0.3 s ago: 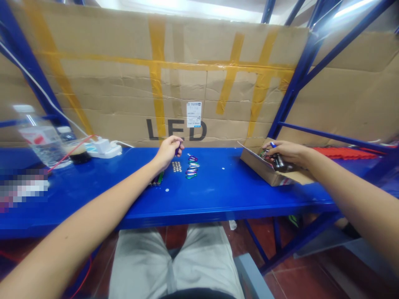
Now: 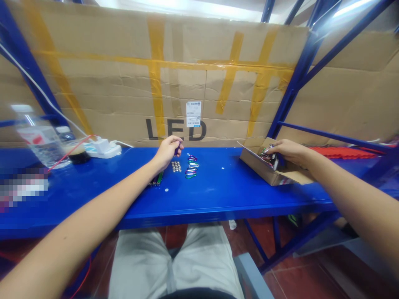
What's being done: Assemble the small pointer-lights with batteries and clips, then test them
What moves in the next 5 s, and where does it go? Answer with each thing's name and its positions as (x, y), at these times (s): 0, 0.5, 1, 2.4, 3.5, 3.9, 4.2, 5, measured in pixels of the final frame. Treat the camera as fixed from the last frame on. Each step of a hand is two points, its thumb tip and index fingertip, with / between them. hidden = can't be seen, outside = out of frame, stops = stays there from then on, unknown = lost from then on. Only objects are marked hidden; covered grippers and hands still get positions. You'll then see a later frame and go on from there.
purple pointer-light body: (179, 148) (179, 148) (177, 148) (193, 156) (191, 154) (192, 156) (192, 158) (176, 147)
left hand: (179, 143)/(182, 141) (179, 142)/(182, 141) (178, 142)/(181, 140) (203, 160)/(200, 157) (198, 156)/(195, 157) (199, 159)/(198, 159) (201, 162)/(200, 162) (185, 149)/(185, 148)
right hand: (264, 153)/(266, 153) (267, 151)/(266, 151) (269, 153)/(263, 152) (199, 156)/(205, 154) (198, 160)/(202, 159) (197, 166)/(201, 163) (196, 170)/(202, 167) (272, 143)/(274, 146)

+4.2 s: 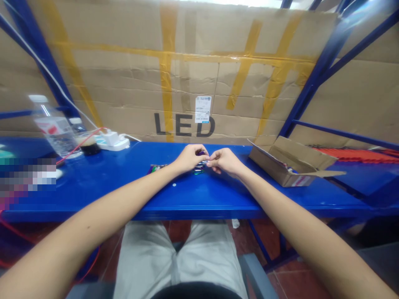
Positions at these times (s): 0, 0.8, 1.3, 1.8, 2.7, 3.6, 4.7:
purple pointer-light body: (201, 154) (185, 142) (183, 143) (183, 142) (195, 150) stops
left hand: (210, 158)/(209, 158) (194, 145)/(194, 144) (194, 145)/(193, 145) (193, 145)/(192, 145) (196, 148)/(195, 154) (199, 151)/(196, 156) (199, 151)/(198, 152)
right hand: (204, 166)/(211, 164) (287, 142)/(289, 145) (199, 148)/(196, 147) (195, 145)/(195, 148) (201, 148)/(200, 147) (202, 152)/(203, 159) (200, 153)/(207, 156)

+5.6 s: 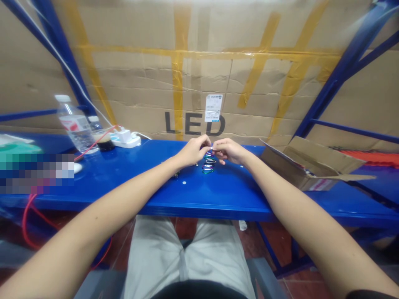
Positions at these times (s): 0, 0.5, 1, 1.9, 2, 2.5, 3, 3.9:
purple pointer-light body: (206, 149) (208, 148) (206, 145) (204, 143) (204, 141) (186, 134) (187, 136) (196, 141)
purple end cap with clip: hidden hidden hidden hidden hidden (210, 153) (210, 151) (205, 144)
left hand: (209, 148)/(210, 148) (209, 148)/(212, 149) (208, 145)/(212, 144) (205, 144)/(209, 144) (205, 142)/(208, 142) (189, 136)/(191, 135) (189, 137)/(190, 137) (197, 140)/(200, 140)
right hand: (212, 150)/(216, 152) (212, 150)/(216, 151) (208, 145)/(213, 148) (207, 145)/(211, 145) (207, 141)/(209, 145) (210, 155)/(213, 154) (211, 151)/(211, 151) (205, 143)/(209, 142)

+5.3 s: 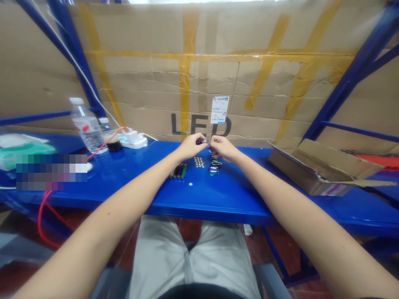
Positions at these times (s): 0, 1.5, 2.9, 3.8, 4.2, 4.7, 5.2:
left hand: (206, 144)/(205, 143) (207, 140)/(202, 136) (184, 117)/(204, 125) stops
right hand: (207, 146)/(214, 144) (205, 140)/(204, 144) (201, 149)/(198, 151) (201, 149)/(193, 145) (203, 147)/(195, 144) (204, 147)/(196, 144) (206, 145)/(200, 143)

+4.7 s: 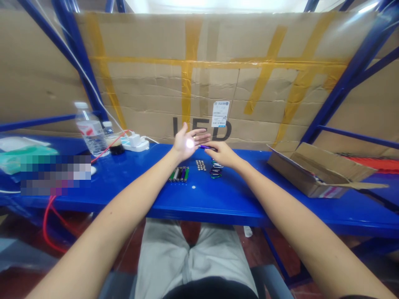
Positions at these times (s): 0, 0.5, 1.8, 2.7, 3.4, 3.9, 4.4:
purple pointer-light body: (206, 147) (207, 145) (208, 149) (195, 155) stops
purple end cap with clip: hidden hidden (214, 150) (203, 155) stops
left hand: (187, 121)/(207, 128) (186, 122)/(207, 129) (203, 151)/(203, 149) (192, 154)/(191, 153) (187, 162)/(187, 161) (132, 125)/(132, 131) (54, 142)/(58, 147)
right hand: (206, 151)/(198, 147) (208, 148)/(202, 147) (210, 151)/(208, 147) (204, 155)/(203, 157) (212, 149)/(208, 151) (210, 153)/(206, 157) (209, 153)/(205, 157)

